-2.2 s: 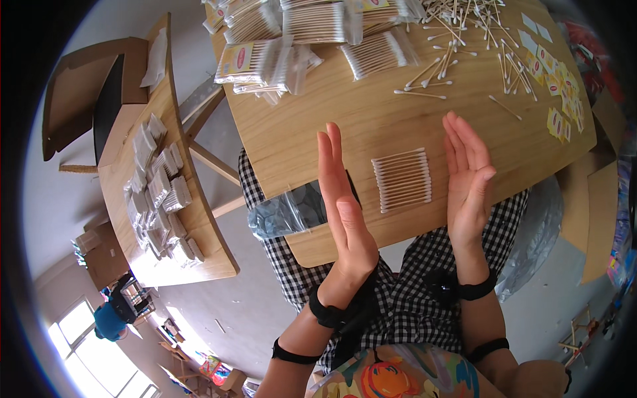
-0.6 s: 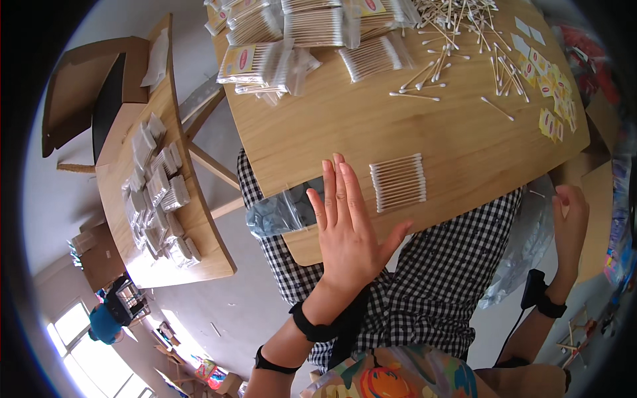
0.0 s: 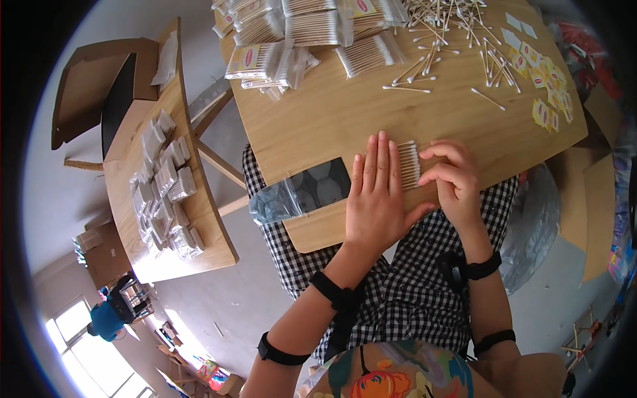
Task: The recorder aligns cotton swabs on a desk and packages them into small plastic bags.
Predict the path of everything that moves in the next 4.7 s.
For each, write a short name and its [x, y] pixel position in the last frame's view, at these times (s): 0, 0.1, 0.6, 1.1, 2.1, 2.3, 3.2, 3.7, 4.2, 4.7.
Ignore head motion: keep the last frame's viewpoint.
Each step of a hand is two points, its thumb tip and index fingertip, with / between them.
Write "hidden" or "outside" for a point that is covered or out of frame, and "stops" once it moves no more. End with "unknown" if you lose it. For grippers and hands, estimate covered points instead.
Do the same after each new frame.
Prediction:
right hand: [438, 171]/[429, 180] [437, 170]/[429, 179] [440, 167]/[432, 175] [441, 164]/[430, 170] [443, 162]/[428, 161] stops

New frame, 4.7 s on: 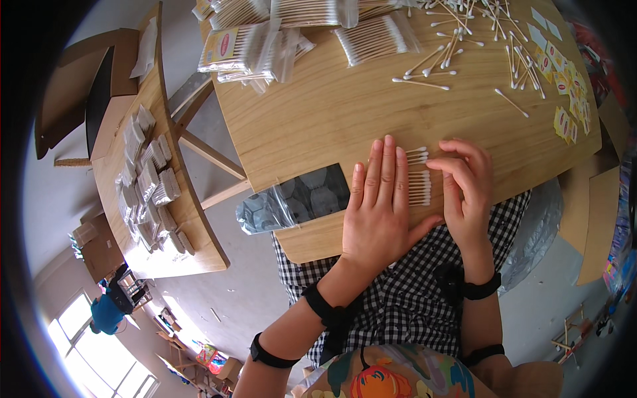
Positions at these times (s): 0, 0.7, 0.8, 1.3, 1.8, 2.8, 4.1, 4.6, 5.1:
row of cotton swabs: [417, 177] [417, 178] [416, 178] [412, 178] [414, 175] [390, 184] [403, 177] stops
single cotton swab: [420, 84] [420, 84] [420, 84] [420, 84] [420, 84] [420, 84] [420, 84] [420, 84] [401, 156]
right hand: [447, 172]/[435, 163] [447, 169]/[435, 159] [449, 168]/[438, 157] [443, 201]/[450, 198] [455, 212]/[460, 213] [394, 150]/[392, 109] [456, 193]/[464, 194] [492, 131]/[495, 118] [438, 144]/[433, 144]

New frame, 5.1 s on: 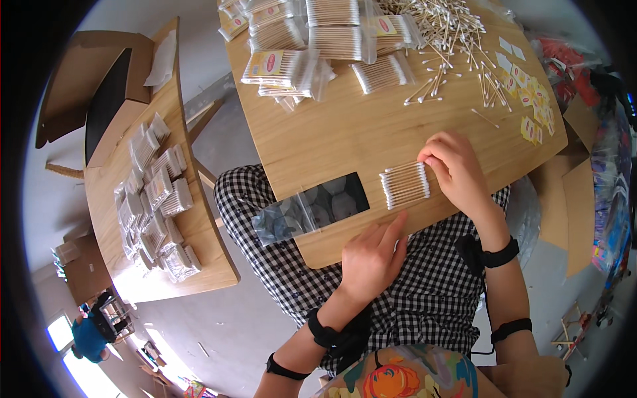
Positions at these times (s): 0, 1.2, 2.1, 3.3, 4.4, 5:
row of cotton swabs: [405, 185] [406, 190] [348, 192] [309, 205] [293, 221] [293, 221]
small clear plastic bag: [284, 219] [284, 219] [294, 220] [307, 216] [280, 217] [290, 214]
left hand: [402, 238]/[406, 212] [350, 204]/[369, 199] [301, 213]/[288, 197] [317, 229]/[302, 192] [265, 206]/[249, 184] [273, 193]/[269, 181]
right hand: [430, 157]/[427, 157] [417, 162]/[424, 130] [362, 152]/[343, 120] [325, 166]/[311, 134] [422, 134]/[433, 103] [533, 133]/[537, 132]

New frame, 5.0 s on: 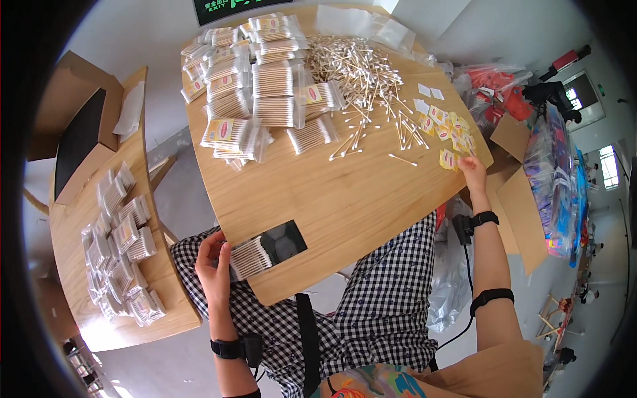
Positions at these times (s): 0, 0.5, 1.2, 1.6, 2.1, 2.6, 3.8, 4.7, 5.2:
row of cotton swabs: [250, 258] [250, 258] [239, 263] [241, 263] [246, 261] [248, 259] [262, 252] [247, 260] [247, 260]
small clear plastic bag: [243, 261] [253, 258] [256, 256] [257, 255] [259, 255] [258, 255] [262, 251] [242, 262] [242, 262]
yellow paper label: [465, 159] [481, 175] [284, 240] [273, 247] [265, 248] [262, 250] [263, 251] [245, 260] [245, 260]
bunch of loose cotton swabs: hidden hidden hidden hidden hidden hidden hidden [352, 142] [342, 167]
left hand: [227, 243]/[223, 232] [242, 242]/[230, 232] [255, 255]/[244, 250] [256, 255]/[244, 249] [255, 255]/[243, 251] [254, 255]/[242, 251] [233, 246]/[236, 253] [317, 235]/[300, 203] [338, 201]/[332, 166]
right hand: [459, 161]/[464, 159] [478, 176]/[478, 175] [279, 242]/[289, 233] [274, 242]/[280, 236] [271, 248]/[271, 242] [273, 252]/[269, 245] [291, 224]/[278, 203] [369, 144]/[353, 114] [359, 170]/[354, 157]

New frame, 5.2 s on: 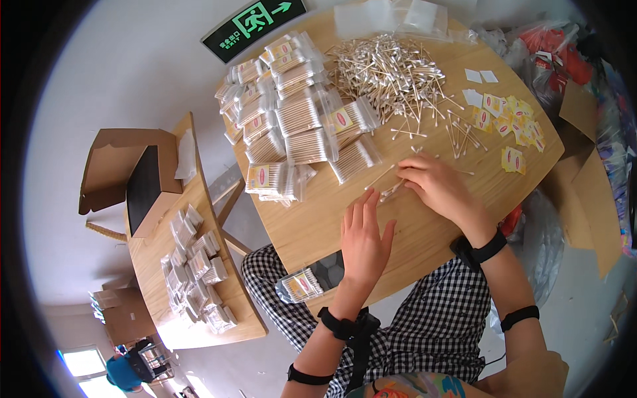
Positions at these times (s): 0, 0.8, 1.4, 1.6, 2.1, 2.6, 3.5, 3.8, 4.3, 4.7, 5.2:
bunch of loose cotton swabs: [391, 185] [386, 228] [400, 225] [400, 225] [398, 219] [395, 222] [385, 206] [390, 221] [387, 228] stops
left hand: [389, 223]/[376, 191] [373, 240]/[375, 233] [388, 234]/[391, 212] [389, 235]/[390, 217] [394, 237]/[385, 203] [386, 239]/[377, 202] [406, 223]/[365, 188] [407, 241]/[368, 203] [404, 245]/[370, 210] [405, 251]/[369, 214] [418, 255]/[377, 217]
right hand: [409, 186]/[403, 173] [423, 184]/[421, 181] [448, 164]/[459, 138] [453, 143]/[467, 124] [403, 200]/[401, 194] [408, 211]/[406, 206] [413, 190]/[413, 176] [410, 201]/[412, 190] [438, 183]/[438, 183] [414, 198]/[412, 196] [417, 190]/[416, 185]

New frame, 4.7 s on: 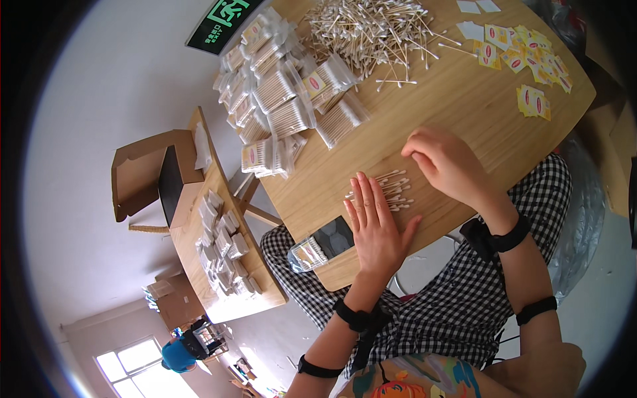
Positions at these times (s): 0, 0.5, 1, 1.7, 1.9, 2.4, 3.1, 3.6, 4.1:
bunch of loose cotton swabs: [392, 191] [395, 190] [392, 189] [387, 187] [384, 187] [384, 187] [384, 187] [384, 187] [377, 187]
left hand: [417, 215]/[369, 177] [431, 219]/[379, 179] unknown
right hand: [416, 155]/[413, 154] [418, 146]/[415, 140] [415, 145]/[413, 143] [413, 144]/[408, 135] [411, 143]/[399, 130] [408, 148]/[395, 134] [407, 148]/[398, 136] [421, 140]/[406, 124] [404, 148]/[387, 127]

